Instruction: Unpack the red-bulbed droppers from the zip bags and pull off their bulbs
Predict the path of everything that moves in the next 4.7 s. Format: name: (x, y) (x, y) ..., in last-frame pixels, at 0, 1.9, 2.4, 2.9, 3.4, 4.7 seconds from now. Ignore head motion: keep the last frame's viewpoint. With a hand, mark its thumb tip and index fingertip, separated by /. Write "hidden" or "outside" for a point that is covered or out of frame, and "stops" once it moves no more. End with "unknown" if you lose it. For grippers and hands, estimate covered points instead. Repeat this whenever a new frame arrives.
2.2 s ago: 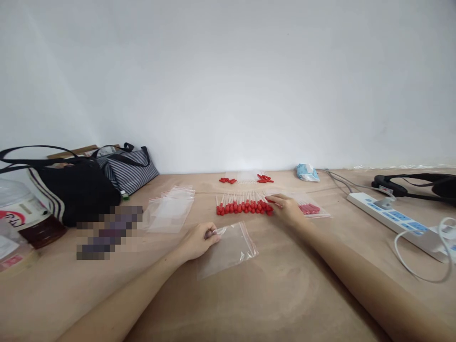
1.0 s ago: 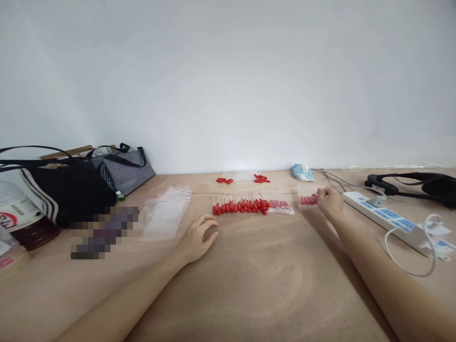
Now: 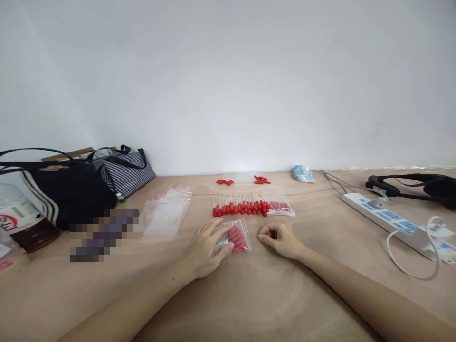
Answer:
left hand: (231, 244)/(233, 228) (242, 230)/(245, 238) (242, 231)/(244, 239) (237, 231)/(245, 233) (228, 252)/(234, 231) (225, 239)/(229, 226)
right hand: (260, 234)/(262, 238) (253, 237)/(249, 237) (251, 235)/(247, 240) (254, 241)/(255, 244) (249, 245)/(246, 243) (277, 197)/(277, 199)

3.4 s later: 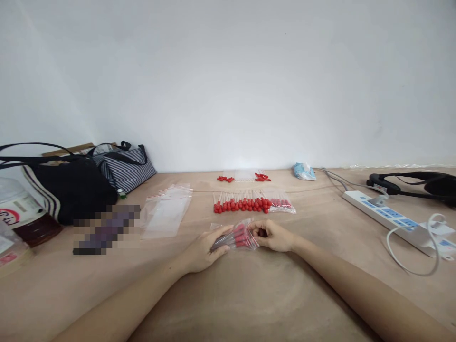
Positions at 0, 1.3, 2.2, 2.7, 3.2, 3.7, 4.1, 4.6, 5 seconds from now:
bunch of red-bulbed droppers: (241, 237) (241, 237) (242, 238) (243, 238) (249, 237) (263, 231) (267, 233) (279, 229) (293, 219)
left hand: (228, 248)/(235, 228) (225, 236)/(229, 223) (223, 231)/(227, 226) (231, 245)/(236, 230) stops
right hand: (249, 241)/(246, 239) (277, 195)/(278, 196) (255, 220)/(257, 225) (246, 254)/(241, 235) (249, 246)/(243, 240) (261, 231)/(256, 231) (271, 244)/(263, 221) (280, 237)/(274, 229) (288, 226)/(288, 222)

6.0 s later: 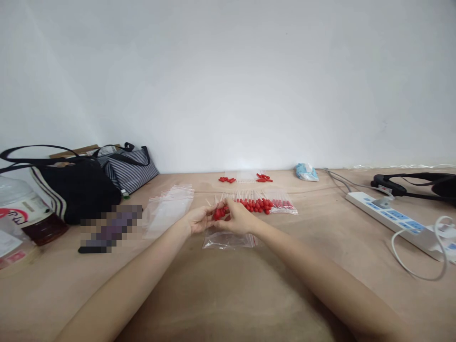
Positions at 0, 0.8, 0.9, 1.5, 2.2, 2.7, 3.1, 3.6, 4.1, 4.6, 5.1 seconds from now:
clear zip bag: (230, 238) (230, 238) (231, 234) (235, 234) (233, 234) (232, 242) (227, 252) (171, 211) (146, 236) stops
clear zip bag: (283, 204) (283, 204) (283, 204) (283, 204) (283, 204) (283, 204) (283, 204) (281, 204) (288, 202) (255, 228) (242, 252)
bunch of red-bulbed droppers: (219, 212) (203, 208) (204, 207) (208, 207) (212, 205) stops
bunch of red-bulbed droppers: (282, 204) (282, 204) (282, 204) (282, 204) (282, 204) (282, 204) (282, 204) (281, 204) (288, 204) (262, 238) (246, 255)
small bunch of red-bulbed droppers: hidden hidden hidden hidden hidden hidden hidden hidden hidden (267, 228) (251, 241)
left hand: (220, 206)/(224, 206) (213, 201)/(212, 203) (215, 200)/(212, 204) (215, 203)/(210, 207) (215, 216)/(213, 203) (235, 250)/(243, 234) (228, 244)/(226, 225) (163, 213)/(152, 201) (189, 209)/(184, 197) (221, 236)/(224, 216) (237, 268)/(247, 242)
right hand: (216, 226)/(219, 212) (239, 242)/(239, 233) (249, 249)/(249, 241) (256, 261)/(252, 246) (255, 257)/(248, 243) (253, 261)/(243, 244) (262, 230)/(257, 227) (285, 199)/(294, 202) (299, 197)/(299, 202) (267, 212)/(270, 219) (291, 192)/(290, 186)

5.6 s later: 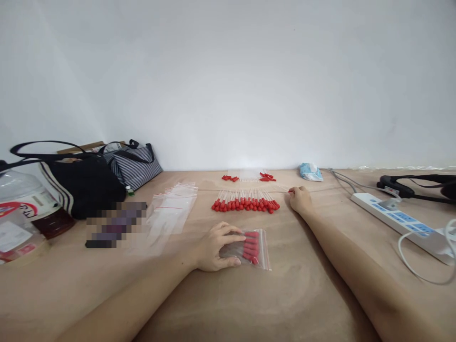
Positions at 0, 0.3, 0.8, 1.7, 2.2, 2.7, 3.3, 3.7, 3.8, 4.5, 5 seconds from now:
clear zip bag: (246, 249) (245, 248) (246, 248) (240, 244) (235, 248) (235, 248) (235, 247) (234, 246) (242, 243) stops
red-bulbed dropper: (291, 192) (280, 205) stops
bunch of red-bulbed droppers: (249, 253) (250, 252) (249, 253) (244, 249) (246, 251) (245, 251) (245, 250) (247, 243) (251, 246) (250, 242) (255, 238)
small bunch of red-bulbed droppers: (252, 237) (251, 237) (250, 237) (242, 236) hidden hidden hidden hidden hidden hidden hidden
left hand: (241, 266)/(249, 241) (240, 266)/(249, 241) (239, 262)/(246, 239) (244, 251)/(249, 232) (252, 236)/(253, 243) (251, 234)/(252, 241) (252, 238)/(250, 242) (243, 229)/(249, 231) (241, 238)/(246, 224) (237, 242)/(240, 233) (237, 241)/(241, 235)
right hand: (291, 194)/(289, 193) (282, 202)/(281, 207) (288, 202)/(286, 203) (263, 245)/(257, 243) (262, 245)/(262, 251) (259, 246)/(261, 248) (261, 238)/(259, 244) (262, 241)/(262, 247) (264, 245)/(262, 247) (256, 259)/(254, 242) (258, 246)/(256, 240)

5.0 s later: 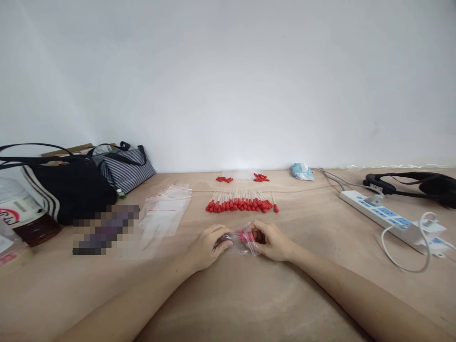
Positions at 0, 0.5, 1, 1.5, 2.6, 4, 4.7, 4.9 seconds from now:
bunch of red-bulbed droppers: (248, 237) (260, 234) (293, 212) (281, 198) (276, 204) stops
small bunch of red-bulbed droppers: hidden (240, 232) (240, 231) (240, 231) (241, 231) (244, 232) (254, 234) (264, 231)
right hand: (251, 245)/(250, 239) (259, 243)/(259, 233) (290, 217)/(289, 214) (277, 199)/(278, 199) (280, 201)/(279, 205) (249, 238)/(248, 234) (254, 243)/(252, 240) (265, 236)/(264, 231)

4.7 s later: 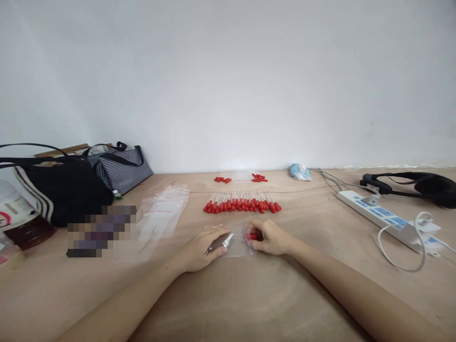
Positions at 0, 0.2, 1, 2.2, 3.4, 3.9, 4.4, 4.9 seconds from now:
clear zip bag: (232, 242) (234, 241) (226, 244) (152, 229) stops
small bunch of red-bulbed droppers: (252, 236) (261, 232) (272, 198) (269, 201) stops
red-bulbed dropper: hidden hidden hidden hidden (211, 200) (235, 230) stops
left hand: (225, 250)/(231, 232) (225, 250)/(231, 232) (215, 234)/(214, 229) (202, 240)/(206, 229) (206, 207)/(205, 209) (226, 232)/(227, 231) (231, 228)/(235, 227) (227, 229)/(232, 236)
right hand: (252, 245)/(250, 241) (263, 237)/(262, 232) (264, 196)/(269, 198) (258, 248)/(248, 232) (256, 245)/(248, 223) (243, 234)/(239, 228) (241, 228)/(235, 227) (241, 231)/(237, 232)

